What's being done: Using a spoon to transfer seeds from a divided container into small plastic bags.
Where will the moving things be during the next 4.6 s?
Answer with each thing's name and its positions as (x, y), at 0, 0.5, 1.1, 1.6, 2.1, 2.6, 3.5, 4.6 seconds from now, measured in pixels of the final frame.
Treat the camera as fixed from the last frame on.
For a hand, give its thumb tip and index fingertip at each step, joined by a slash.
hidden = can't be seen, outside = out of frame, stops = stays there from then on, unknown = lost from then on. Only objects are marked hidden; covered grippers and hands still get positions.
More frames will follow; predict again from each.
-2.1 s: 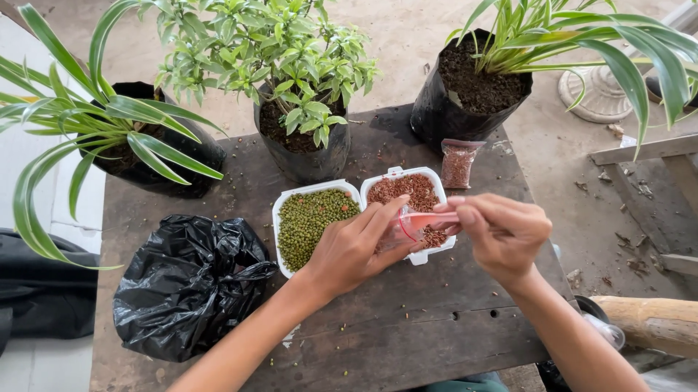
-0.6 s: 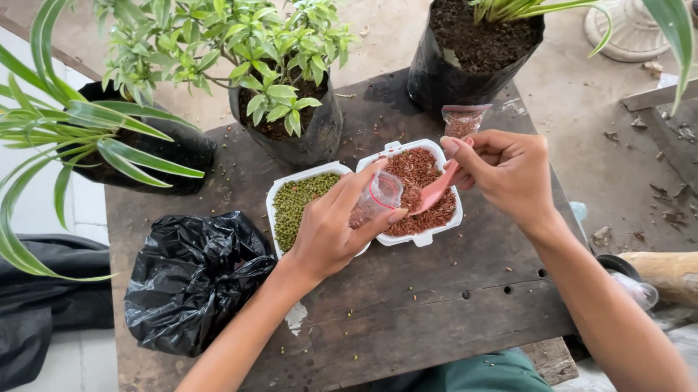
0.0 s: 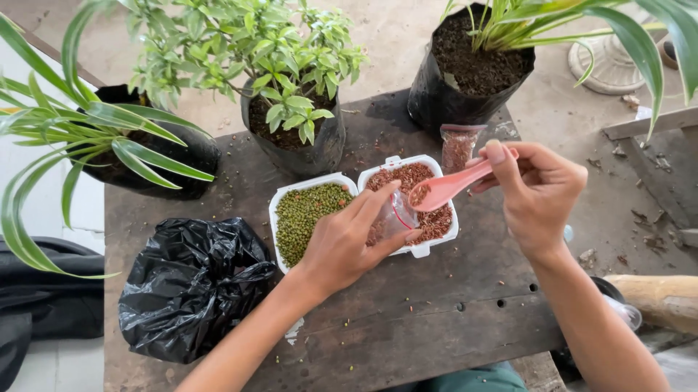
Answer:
pink plastic spoon: (456, 182) (437, 207) (463, 174) (441, 189) (466, 181) (464, 192) (441, 178) (435, 187)
small clear zip bag with red seal: (390, 219) (389, 221) (372, 207) (352, 207) (370, 212) (399, 232) (378, 232) (385, 236)
left hand: (414, 237)/(395, 182) (411, 237)/(396, 183) (393, 221)/(386, 173) (335, 169)/(393, 170) (373, 192)/(401, 183) (423, 249)/(411, 201) (407, 244)/(384, 203) (410, 244)/(390, 201)
right hand: (490, 145)/(483, 152) (463, 215)/(463, 206) (492, 154)/(490, 154) (450, 163)/(451, 169) (510, 130)/(496, 143) (503, 145)/(490, 155) (471, 143)/(456, 141) (447, 149)/(439, 151)

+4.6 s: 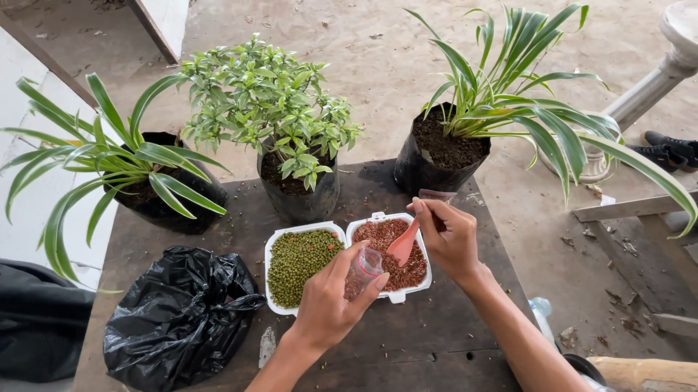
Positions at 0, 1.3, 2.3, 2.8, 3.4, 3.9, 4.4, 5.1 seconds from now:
pink plastic spoon: (408, 236) (418, 236) (425, 216) (412, 224) (401, 241) (401, 220) (382, 215) (393, 207)
small clear zip bag with red seal: (362, 272) (367, 277) (336, 264) (360, 271) (359, 270) (350, 264) stops
left hand: (383, 279)/(369, 243) (388, 284)/(371, 248) (362, 267)/(354, 240) (384, 277)/(366, 243) (384, 277)/(367, 242) (375, 271)/(357, 239) stops
right hand: (418, 206)/(413, 207) (451, 198)/(438, 203) (440, 190)/(437, 196) (435, 190)/(425, 193) (432, 210)/(422, 209) (431, 220)/(430, 216) (388, 231)/(386, 231) (404, 213)/(404, 215)

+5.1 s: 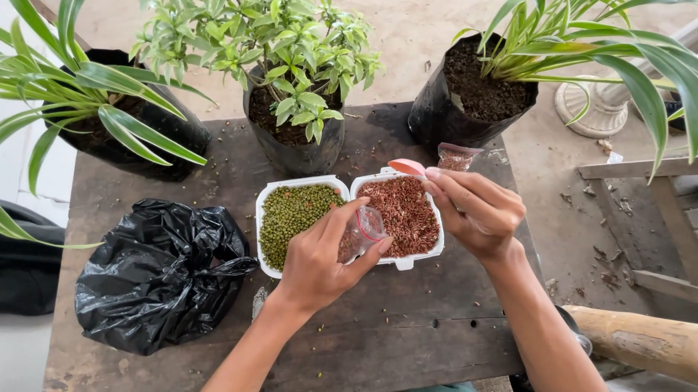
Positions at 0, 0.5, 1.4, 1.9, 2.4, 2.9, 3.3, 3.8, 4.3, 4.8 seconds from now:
pink plastic spoon: (417, 171) (403, 173) (418, 187) (437, 192) (386, 241) (419, 208) (429, 183) (434, 190) (441, 189) (433, 218)
small clear zip bag with red seal: (361, 233) (359, 232) (361, 233) (367, 239) (364, 240) (361, 238) (328, 236) (333, 227) (385, 257) (378, 249)
left hand: (390, 240)/(367, 202) (389, 238)/(368, 198) (390, 243)/(368, 202) (393, 247)/(374, 208) (392, 249)/(374, 207) (389, 247)/(370, 208) (313, 215)/(361, 194) (339, 224)/(355, 195) (416, 268)/(398, 220) (408, 257)/(391, 210)
right hand: (430, 179)/(429, 182) (418, 181)/(417, 182) (443, 161)/(439, 167) (485, 154)/(477, 159) (410, 235)/(409, 231) (479, 201)/(468, 202) (455, 157)/(454, 165) (457, 154)/(454, 167) (473, 151)/(464, 158) (469, 173)/(460, 184)

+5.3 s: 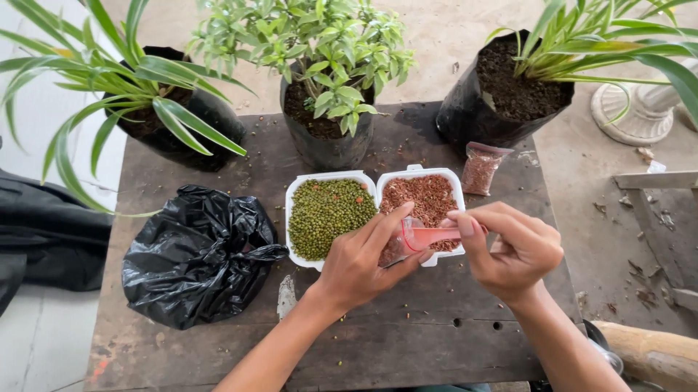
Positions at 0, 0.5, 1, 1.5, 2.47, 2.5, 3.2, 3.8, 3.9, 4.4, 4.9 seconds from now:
pink plastic spoon: (438, 234) (474, 216) (477, 192) (451, 206) (435, 233) (434, 234) (464, 191) (448, 196) (451, 196) (468, 205) (437, 231)
small clear zip bag with red seal: (399, 242) (396, 239) (372, 221) (363, 227) (396, 243) (396, 243) (370, 223) (369, 234) (374, 233) (402, 242) (401, 243)
left hand: (428, 251)/(414, 206) (426, 251)/(407, 204) (372, 217)/(394, 191) (358, 211)/(391, 191) (425, 251)/(414, 208) (424, 251)/(412, 208) (391, 216)/(402, 208) (374, 205)/(406, 204) (383, 212)/(405, 202) (434, 258)/(417, 209) (431, 256)/(415, 210)
right hand: (463, 216)/(458, 222) (549, 205)/(523, 198) (501, 152)/(499, 169) (469, 164)/(466, 182) (463, 213)/(457, 216) (458, 221)/(454, 220) (506, 164)/(501, 171) (476, 161)/(468, 167) (485, 156)/(473, 164) (513, 158)/(494, 169) (470, 236)/(461, 230)

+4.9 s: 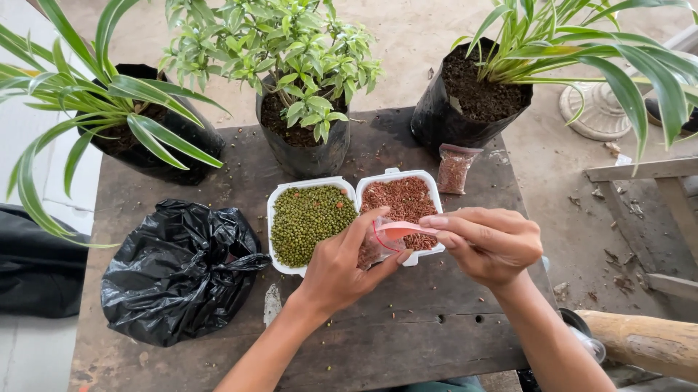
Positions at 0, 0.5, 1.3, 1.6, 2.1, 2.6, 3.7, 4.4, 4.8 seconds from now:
pink plastic spoon: (410, 229) (418, 233) (451, 202) (427, 209) (451, 215) (417, 242) (446, 196) (448, 199) (433, 214)
right hand: (440, 231)/(433, 226) (441, 220)/(434, 220) (459, 150)/(458, 162) (442, 164)/(435, 175) (482, 159)/(467, 168) (436, 233)/(428, 226) (459, 151)/(456, 159) (478, 146)/(463, 157) (469, 166)/(456, 176)

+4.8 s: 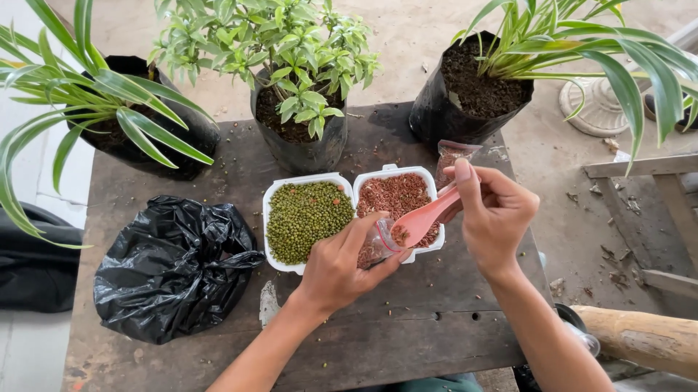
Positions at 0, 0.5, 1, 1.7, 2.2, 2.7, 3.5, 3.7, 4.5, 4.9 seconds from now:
pink plastic spoon: (431, 212) (404, 235) (408, 222) (430, 176) (419, 183) (445, 189) (414, 232) (436, 209) (428, 192) (435, 190)
small clear zip bag with red seal: (377, 243) (370, 237) (360, 234) (337, 234) (348, 227) (378, 240) (376, 242) (376, 242) (362, 229) (381, 242)
left hand: (406, 249)/(387, 215) (401, 246)/(382, 211) (392, 244)/(376, 209) (323, 206)/(376, 200) (358, 228)/(378, 209) (404, 250)/(388, 212) (404, 251)/(390, 214) (404, 251)/(388, 212) (390, 237)/(376, 209) (407, 250)/(391, 217)
right hand: (468, 164)/(455, 174) (410, 237)/(422, 223) (425, 234)/(438, 231) (446, 154)/(449, 151) (435, 162)/(438, 158) (474, 156)/(471, 159) (428, 229)/(428, 222) (467, 195)/(466, 185) (441, 158)/(439, 159) (460, 151)/(454, 155)

